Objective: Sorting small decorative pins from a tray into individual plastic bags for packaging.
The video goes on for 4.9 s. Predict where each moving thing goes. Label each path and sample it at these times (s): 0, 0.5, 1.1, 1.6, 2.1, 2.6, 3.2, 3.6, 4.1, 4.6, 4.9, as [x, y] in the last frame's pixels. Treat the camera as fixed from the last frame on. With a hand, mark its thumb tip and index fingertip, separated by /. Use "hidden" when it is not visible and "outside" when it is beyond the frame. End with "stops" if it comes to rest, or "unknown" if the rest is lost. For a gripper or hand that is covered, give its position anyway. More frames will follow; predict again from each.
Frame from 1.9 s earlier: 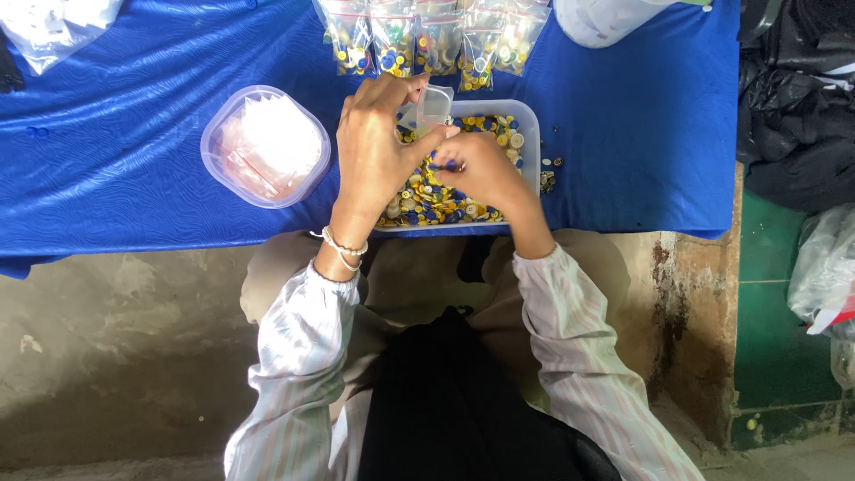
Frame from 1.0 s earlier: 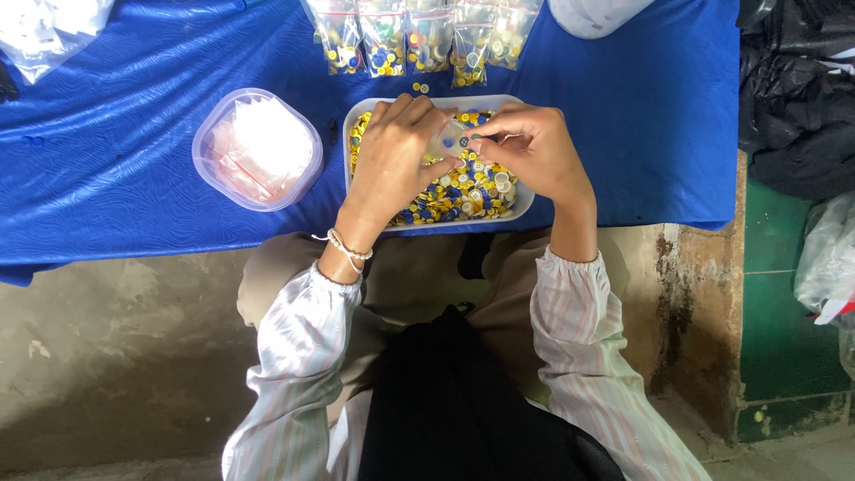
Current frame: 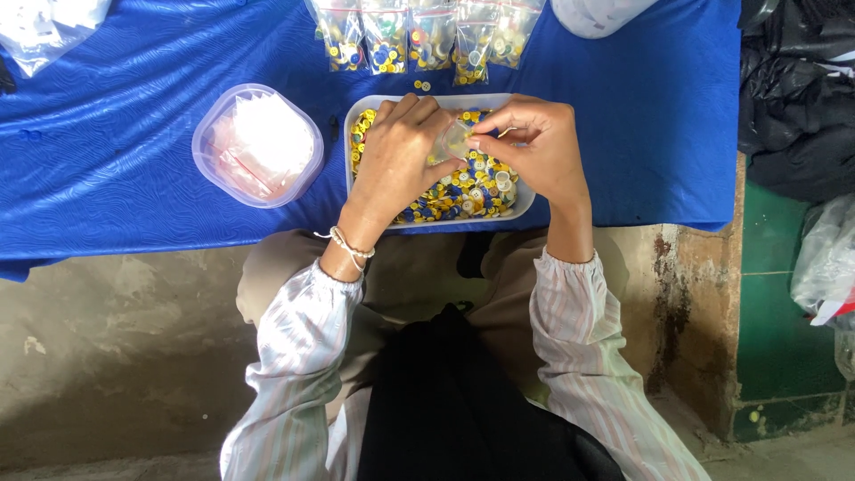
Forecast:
small clear zip bag: [450, 140] [450, 140] [451, 129] [430, 99] [430, 98] [439, 123] [452, 135] [443, 127] [424, 103] [423, 103] [428, 110]
left hand: [453, 164]/[457, 122] [454, 164]/[454, 124] [465, 154]/[448, 116] [453, 114]/[425, 70] [453, 114]/[424, 69] [454, 146]/[441, 97] [461, 161]/[453, 112] [455, 151]/[443, 103] [446, 121]/[420, 78] [445, 122]/[419, 75] [442, 130]/[425, 88]
right hand: [473, 141]/[470, 125] [497, 140]/[469, 126] [499, 105]/[484, 102] [381, 202]/[381, 177] [396, 183]/[417, 196] [482, 117]/[478, 111] [468, 122]/[472, 106] [479, 109]/[477, 104] [391, 210]/[389, 196] [391, 193]/[404, 202] [439, 163]/[438, 159]

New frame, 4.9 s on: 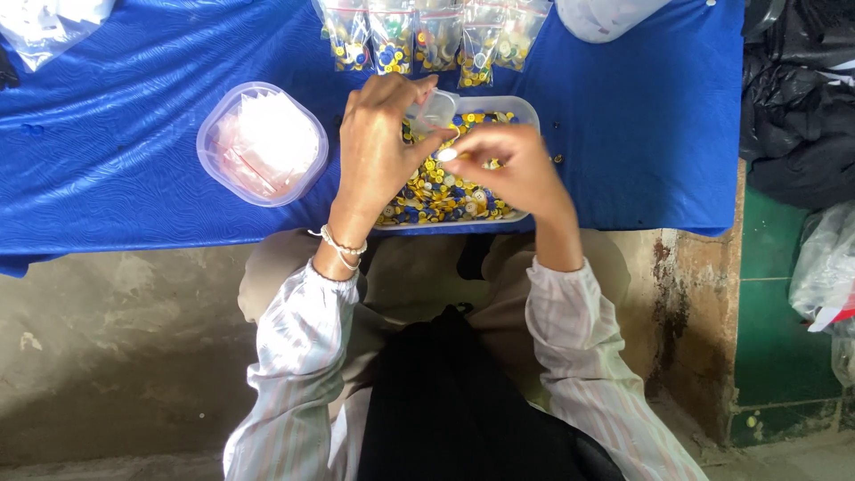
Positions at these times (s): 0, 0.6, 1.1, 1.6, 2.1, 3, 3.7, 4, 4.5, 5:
small clear zip bag: [434, 111] [452, 131] [452, 138] [432, 90] [435, 99] [437, 100] [460, 133] [456, 130] [454, 134] [444, 111]
pinch of white and yellow buttons: [446, 155] [482, 134] [475, 127] hidden hidden hidden hidden hidden hidden hidden
pinch of blue and white buttons: hidden hidden hidden hidden hidden [416, 189] [494, 116] [487, 117] [478, 125] hidden
left hand: [448, 132]/[432, 89] [461, 158]/[456, 104] [465, 164]/[459, 117] [452, 110]/[429, 60] [456, 115]/[433, 63] [457, 118]/[436, 65] [473, 159]/[468, 105] [469, 156]/[462, 101] [469, 161]/[463, 106] [464, 136]/[436, 110]
right hand: [445, 164]/[443, 160] [469, 139]/[476, 120] [463, 132]/[467, 117] [469, 117]/[460, 125] [381, 194]/[385, 194] [416, 189]/[416, 182] [486, 122]/[494, 114] [483, 126]/[483, 108] [476, 127]/[485, 123] [512, 91]/[505, 103]

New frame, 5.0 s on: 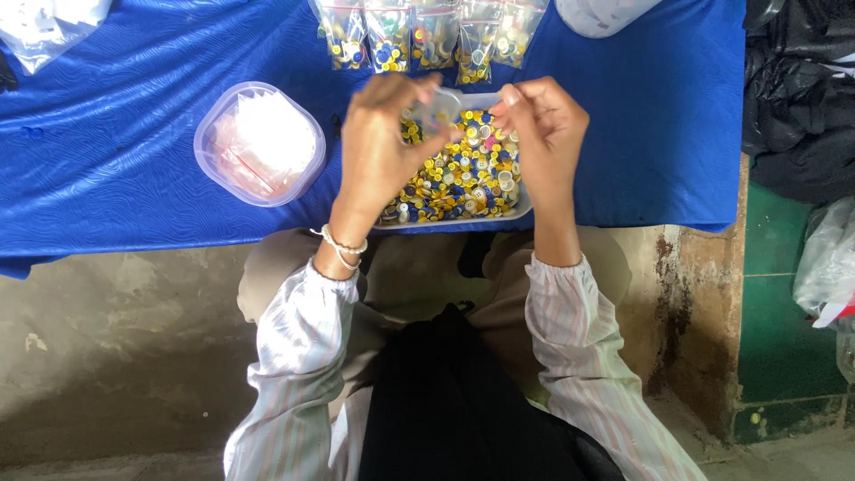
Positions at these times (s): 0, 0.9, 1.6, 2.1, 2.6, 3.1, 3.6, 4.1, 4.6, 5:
small clear zip bag: [440, 110] [424, 96] [432, 108] [446, 127] [444, 127] [447, 128] [445, 127] [448, 128] [452, 135] [447, 130]
pinch of yellow and blue buttons: hidden hidden [467, 138] [477, 113] [471, 113] [467, 121] [465, 121] [467, 118] [466, 116] hidden
left hand: [460, 134]/[431, 108] [448, 111]/[416, 62] [446, 131]/[433, 79] [462, 148]/[449, 97] [459, 146]/[448, 97] [461, 147]/[448, 101] [460, 150]/[449, 100] [461, 152]/[450, 100] [463, 161]/[457, 109] [459, 157]/[448, 105]
right hand: [507, 88]/[500, 101] [401, 174]/[407, 178] [467, 142]/[467, 138] [476, 122]/[475, 117] [474, 124]/[471, 114] [467, 128]/[468, 123] [463, 128]/[467, 124] [468, 125]/[470, 116] [468, 119]/[469, 112] [522, 93]/[502, 87]

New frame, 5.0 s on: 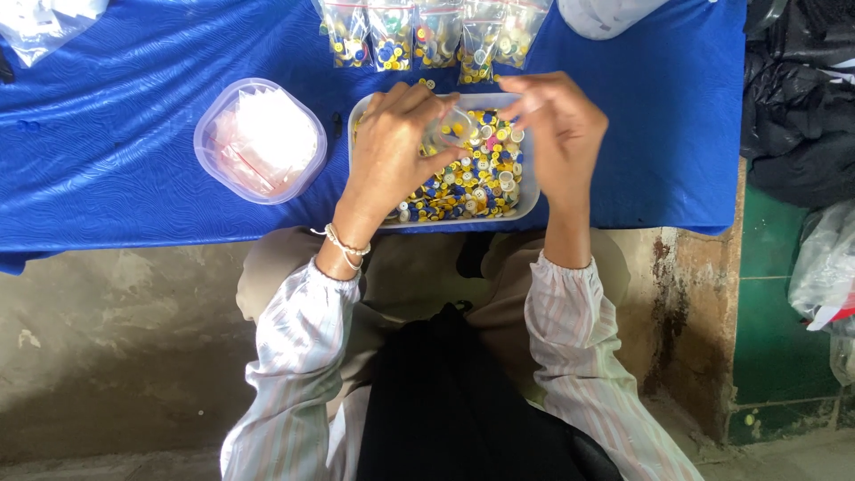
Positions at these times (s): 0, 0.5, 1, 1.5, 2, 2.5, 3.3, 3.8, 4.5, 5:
small clear zip bag: [452, 128] [434, 104] [432, 105] [449, 129] [453, 134] [454, 135] [457, 135] [455, 134] [434, 107] [432, 107]
pinch of blue and yellow buttons: hidden hidden [442, 149] [481, 132] [476, 132] [479, 130] [473, 123] hidden hidden hidden
left hand: [463, 156]/[453, 103] [457, 123]/[429, 80] [447, 124]/[427, 78] [452, 153]/[454, 102] [456, 157]/[455, 107] [458, 159]/[457, 109] [458, 159]/[457, 110] [460, 158]/[457, 111] [447, 126]/[429, 81] [449, 124]/[426, 81]
right hand: [529, 92]/[509, 86] [445, 156]/[441, 150] [436, 156]/[436, 151] [477, 138]/[478, 138] [474, 143]/[472, 130] [475, 134]/[477, 125] [478, 128]/[478, 119] [471, 131]/[465, 125] [419, 186]/[444, 187] [429, 155]/[440, 172]

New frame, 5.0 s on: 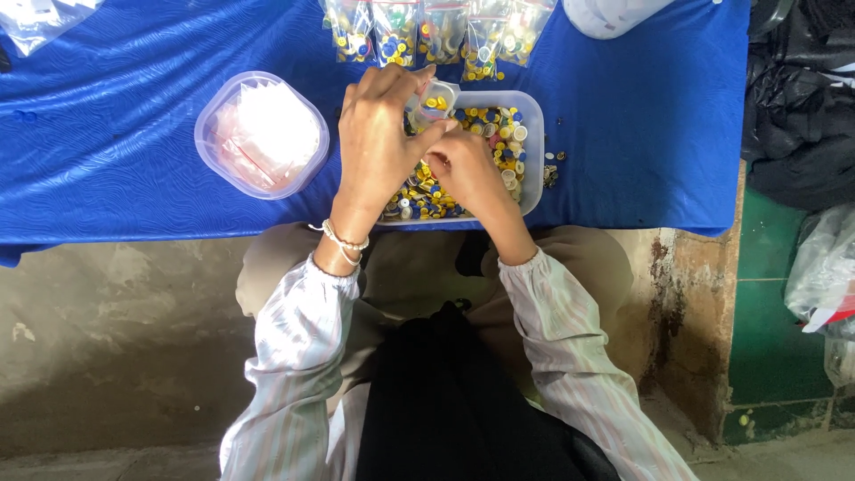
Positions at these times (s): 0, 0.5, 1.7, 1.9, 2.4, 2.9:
small clear zip bag: [436, 103] [435, 102] [457, 127] stops
pinch of white buttons: hidden hidden [479, 124] [475, 125] [460, 131] hidden
left hand: [452, 120]/[430, 76] [453, 122]/[430, 74] [463, 150]/[461, 100] [466, 155]/[462, 109] [464, 154]/[460, 104] [471, 145]/[466, 109]
right hand: [431, 152]/[441, 169] [413, 180]/[424, 184] [483, 117]/[483, 108] [476, 120]/[477, 109] [490, 115]/[486, 104] [461, 141]/[461, 132]

